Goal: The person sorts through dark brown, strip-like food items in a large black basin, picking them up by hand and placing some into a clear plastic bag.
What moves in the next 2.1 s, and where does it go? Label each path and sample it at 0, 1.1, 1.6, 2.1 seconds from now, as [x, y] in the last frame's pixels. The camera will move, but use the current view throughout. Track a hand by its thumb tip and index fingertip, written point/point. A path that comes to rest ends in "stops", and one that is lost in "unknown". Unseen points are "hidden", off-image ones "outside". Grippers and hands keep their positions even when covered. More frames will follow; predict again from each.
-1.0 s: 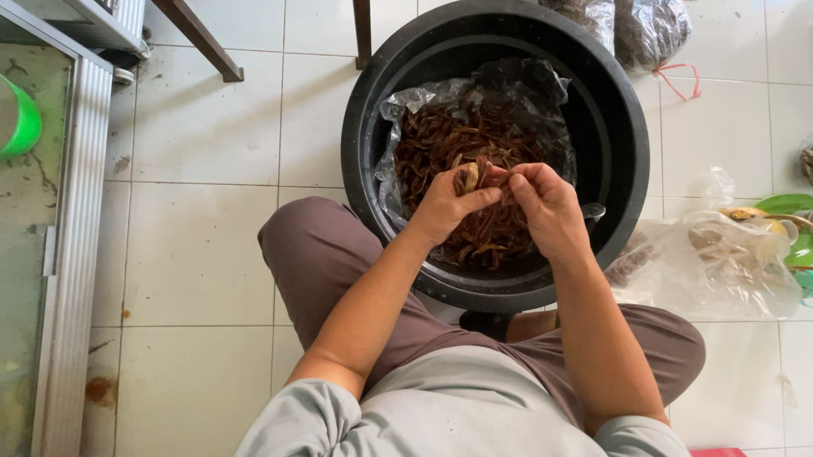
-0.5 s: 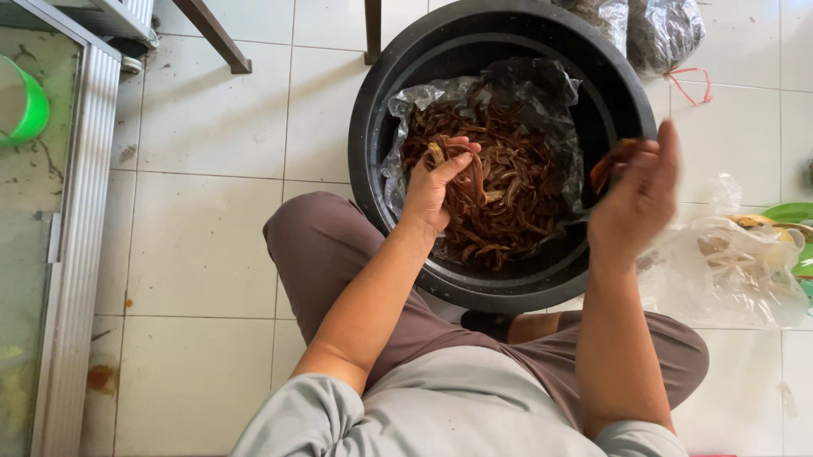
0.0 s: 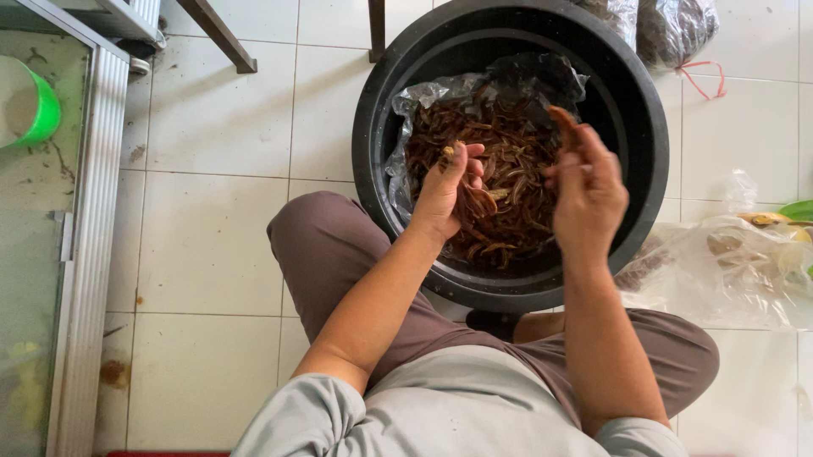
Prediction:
left hand: [459, 149]/[480, 150] [460, 148]/[491, 135] [486, 185]/[501, 143] [459, 168]/[490, 133]
right hand: [568, 155]/[573, 133] [548, 168]/[551, 152] [590, 149]/[585, 145] [489, 192]/[497, 181]

